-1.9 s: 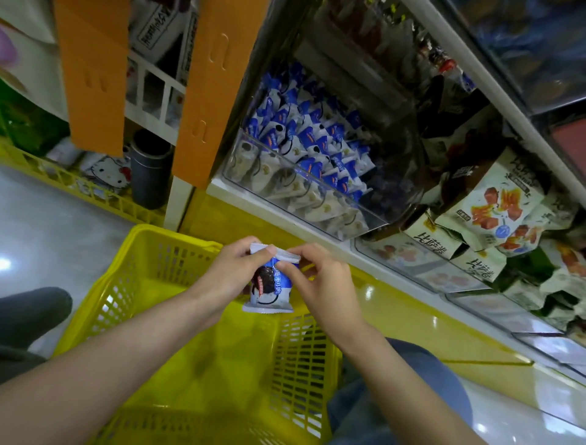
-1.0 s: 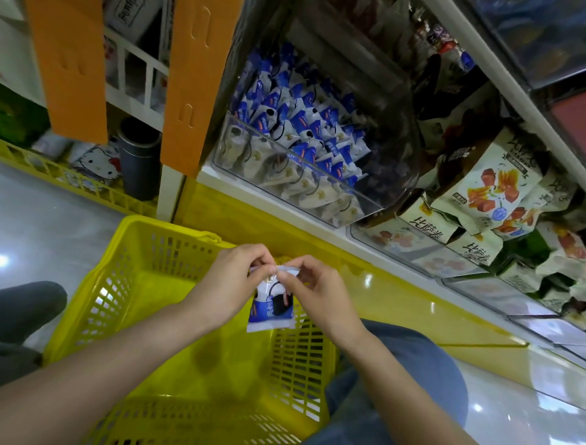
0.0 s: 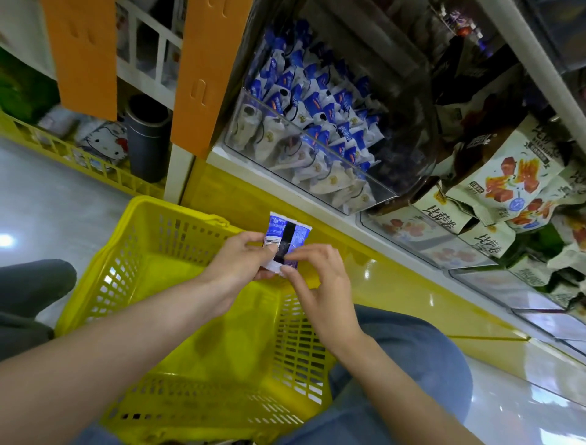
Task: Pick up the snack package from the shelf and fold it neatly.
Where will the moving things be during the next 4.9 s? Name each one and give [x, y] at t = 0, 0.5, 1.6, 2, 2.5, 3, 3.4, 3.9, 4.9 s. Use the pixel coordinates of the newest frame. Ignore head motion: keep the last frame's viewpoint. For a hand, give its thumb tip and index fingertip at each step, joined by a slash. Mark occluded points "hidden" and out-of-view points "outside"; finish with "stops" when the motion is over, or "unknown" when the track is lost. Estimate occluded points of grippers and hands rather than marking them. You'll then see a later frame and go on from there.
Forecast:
blue and white cookie packet: [285, 242] [293, 245] [280, 266] [294, 256] [284, 250] [285, 200] [262, 175] [262, 179] [301, 170]
blue and white cookie packet: [295, 150] [295, 150] [295, 150] [295, 150] [295, 150] [295, 150] [295, 150] [300, 146] [291, 216]
left hand: [275, 243]/[277, 236] [286, 261]/[277, 222] [276, 239]/[274, 241] [279, 255]/[291, 238] [286, 224]/[288, 232] [288, 190]/[292, 192] [262, 166]/[264, 163] [261, 167]/[264, 167] [306, 212]/[305, 177]
right hand: [283, 263]/[286, 255] [294, 256]/[280, 252] [273, 278]/[277, 249] [286, 266]/[292, 245] [298, 237]/[296, 231] [307, 184]/[305, 184] [313, 119]/[312, 119] [307, 139]/[310, 138] [314, 169]/[308, 160]

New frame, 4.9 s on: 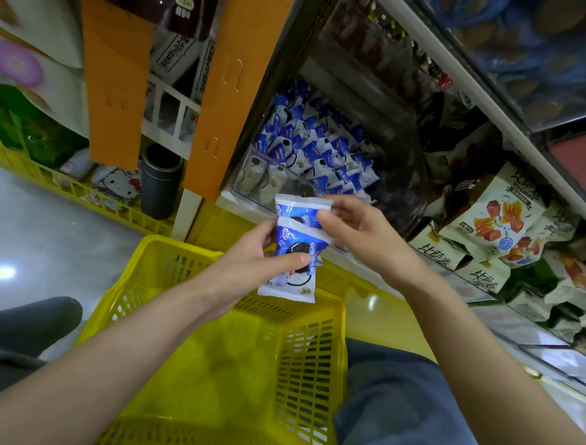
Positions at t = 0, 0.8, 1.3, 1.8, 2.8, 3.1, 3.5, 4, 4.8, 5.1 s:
blue and white cookie packet: [303, 215] [297, 177] [289, 187] stops
blue and white cookie packet: [295, 261] [274, 243] [272, 246] [274, 250] [292, 282] [294, 281] [278, 301] [275, 308] [284, 268] [296, 283]
left hand: [308, 254]/[306, 221] [289, 233]/[287, 221] [285, 237]/[282, 223] [273, 224]/[283, 225] [285, 287]/[272, 265] [278, 265]/[278, 253] [275, 268]/[276, 272] [272, 267]/[267, 279] [270, 262]/[273, 251] [278, 276]/[276, 246]
right hand: [315, 214]/[309, 205] [293, 163]/[315, 173] [288, 165]/[295, 174] [307, 200]/[303, 190] [310, 269]/[312, 271] [297, 270]/[294, 271] [278, 272]/[282, 271] [282, 275]/[283, 279] [298, 268]/[299, 255] [293, 269]/[284, 275]

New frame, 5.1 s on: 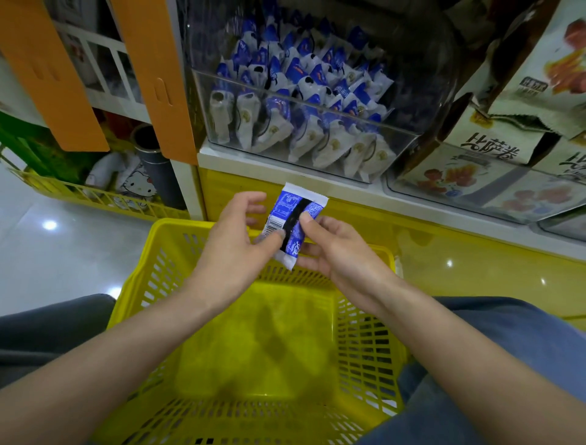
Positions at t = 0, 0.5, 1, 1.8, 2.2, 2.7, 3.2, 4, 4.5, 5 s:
blue and white cookie packet: [292, 225] [290, 231] [294, 233] [285, 256] [297, 217] [286, 207] [264, 174] [259, 163] [244, 170] [289, 151]
blue and white cookie packet: [308, 136] [308, 136] [308, 136] [308, 136] [308, 136] [308, 136] [308, 136] [305, 118] [259, 129] [257, 181]
left hand: [281, 227]/[271, 193] [277, 222]/[287, 211] [282, 232]/[292, 212] [277, 215]/[277, 237] [300, 223]/[298, 217] [286, 204]/[285, 195] [267, 170]/[259, 160] [261, 157]/[255, 150] [214, 117]/[266, 141] [280, 161]/[295, 142]
right hand: [295, 214]/[286, 223] [284, 226]/[283, 215] [287, 226]/[289, 210] [292, 219]/[290, 224] [320, 191]/[316, 194] [287, 216]/[291, 194] [343, 62]/[340, 40] [294, 101]/[299, 92] [273, 107]/[272, 92] [280, 130]/[272, 130]

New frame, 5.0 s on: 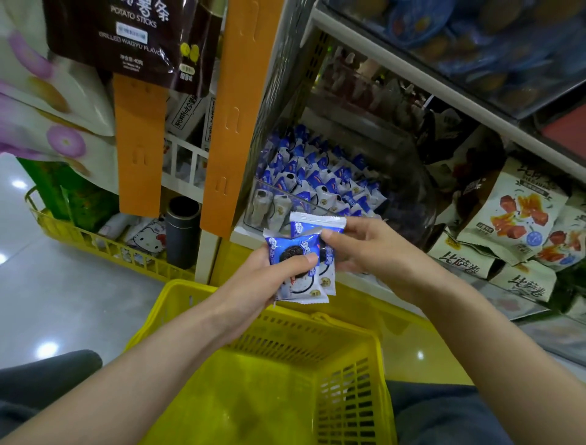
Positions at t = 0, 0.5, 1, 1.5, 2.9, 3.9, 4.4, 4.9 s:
blue and white cookie packet: [320, 248] [337, 197] [320, 222] [316, 227] stops
blue and white cookie packet: [297, 268] [292, 268] [291, 261] [292, 267] [313, 271] [302, 315] [295, 288] [308, 292]
left hand: [320, 259]/[327, 243] [308, 256]/[305, 254] [307, 249]/[305, 243] [304, 253]/[303, 246] [308, 291]/[300, 275] [292, 285]/[292, 300] [285, 265]/[301, 285] [298, 286]/[296, 274]
right hand: [316, 233]/[308, 230] [339, 186]/[345, 196] [305, 205]/[315, 211] [337, 185]/[332, 177] [328, 264]/[325, 267] [297, 292]/[300, 294] [301, 305]/[301, 301] [314, 286]/[293, 289]

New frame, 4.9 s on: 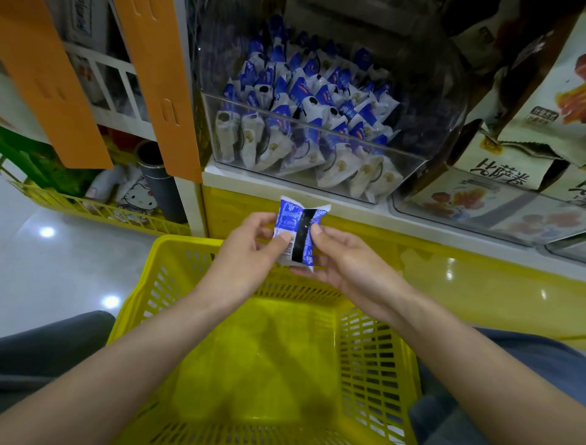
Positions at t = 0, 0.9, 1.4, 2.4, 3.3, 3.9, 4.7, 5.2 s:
blue and white cookie packet: [299, 234] [291, 269] [303, 277] [308, 254] [292, 210] [287, 202] [321, 198] [357, 98]
blue and white cookie packet: [340, 164] [340, 164] [340, 164] [340, 164] [340, 164] [339, 156] [296, 224] [286, 201]
left hand: [287, 228]/[286, 214] [284, 240]/[277, 260] [290, 269]/[301, 259] [301, 236]/[314, 236] [303, 198]/[299, 190] [302, 190]/[296, 183] [325, 204]/[336, 186] [301, 178]/[319, 177]
right hand: [306, 226]/[282, 232] [285, 265]/[283, 244] [299, 270]/[296, 252] [305, 278]/[303, 262] [361, 118]/[355, 85] [340, 117]/[337, 120] [322, 170]/[327, 152] [370, 108]/[369, 92]

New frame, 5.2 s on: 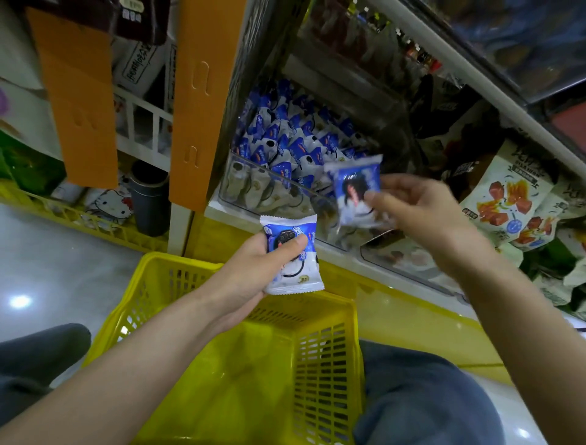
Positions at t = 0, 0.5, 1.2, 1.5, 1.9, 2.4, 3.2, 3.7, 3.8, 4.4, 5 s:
blue and white cookie packet: [357, 192] [341, 192] [318, 201] [317, 213] stops
blue and white cookie packet: [292, 254] [290, 256] [287, 255] [289, 256] [296, 275] [293, 275] [294, 293] [308, 285] [310, 276] [302, 267] [310, 271]
left hand: [307, 239]/[321, 240] [307, 240]/[314, 233] [305, 239]/[309, 227] [301, 239]/[302, 229] [302, 258]/[305, 253] [298, 246]/[300, 253] [294, 262]/[297, 272] [286, 259]/[288, 261] [280, 257]/[286, 267] [290, 265]/[296, 249] [298, 272]/[306, 255]
right hand: [361, 192]/[362, 181] [332, 184]/[341, 181] [310, 185]/[314, 197] [333, 188]/[334, 174] [305, 253]/[303, 257] [306, 256]/[305, 251] [303, 265]/[294, 270] [320, 257]/[318, 264] [328, 257]/[329, 262] [314, 276]/[308, 272] [305, 274]/[305, 267]

